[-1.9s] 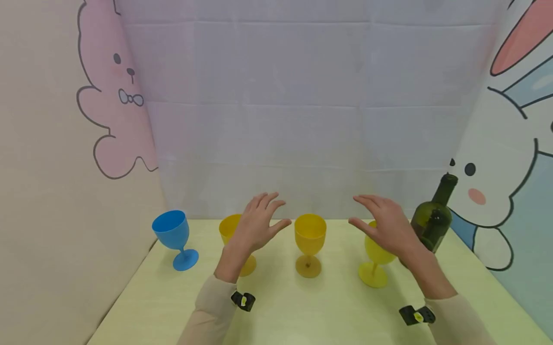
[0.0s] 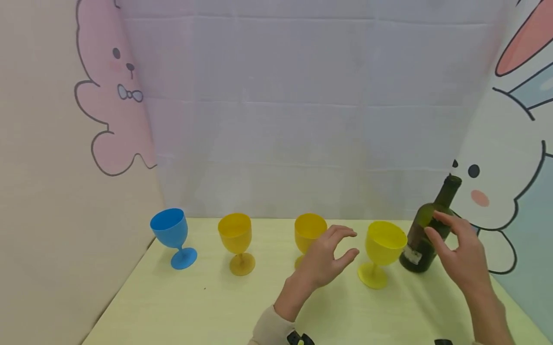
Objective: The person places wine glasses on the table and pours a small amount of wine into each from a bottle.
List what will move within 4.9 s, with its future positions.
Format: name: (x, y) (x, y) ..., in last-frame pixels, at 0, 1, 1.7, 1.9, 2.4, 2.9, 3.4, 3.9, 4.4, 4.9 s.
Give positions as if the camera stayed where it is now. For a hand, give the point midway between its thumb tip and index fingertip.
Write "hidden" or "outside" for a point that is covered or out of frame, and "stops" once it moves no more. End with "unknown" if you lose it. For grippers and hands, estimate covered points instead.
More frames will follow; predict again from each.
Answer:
left hand: (355, 244) (366, 247) (375, 247) (378, 246) stops
right hand: (429, 221) (440, 226) (447, 225) (449, 226) (436, 231) (430, 237) (427, 237) (430, 238) (428, 238) (441, 237)

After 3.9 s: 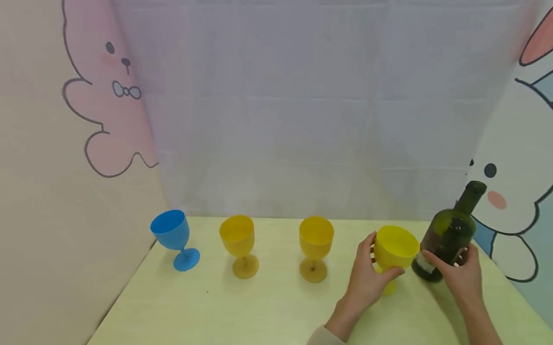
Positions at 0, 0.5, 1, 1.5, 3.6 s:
dark green wine bottle: (448, 235) (445, 236) (457, 234) (465, 239) hidden
right hand: (444, 243) (443, 243) (457, 242) (469, 250) unknown

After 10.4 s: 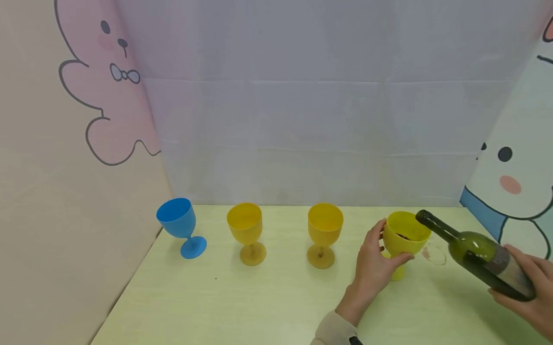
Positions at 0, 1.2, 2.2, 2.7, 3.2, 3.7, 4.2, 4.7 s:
dark green wine bottle: (480, 258) (466, 257) (469, 259) (469, 258) (467, 260) (464, 259) (472, 248) hidden
left hand: (399, 236) (398, 236) (372, 212) (333, 202) (322, 204) (326, 208) (326, 210) unknown
right hand: (503, 269) (462, 264) (467, 266) (467, 266) (463, 266) (464, 265) (465, 258) unknown

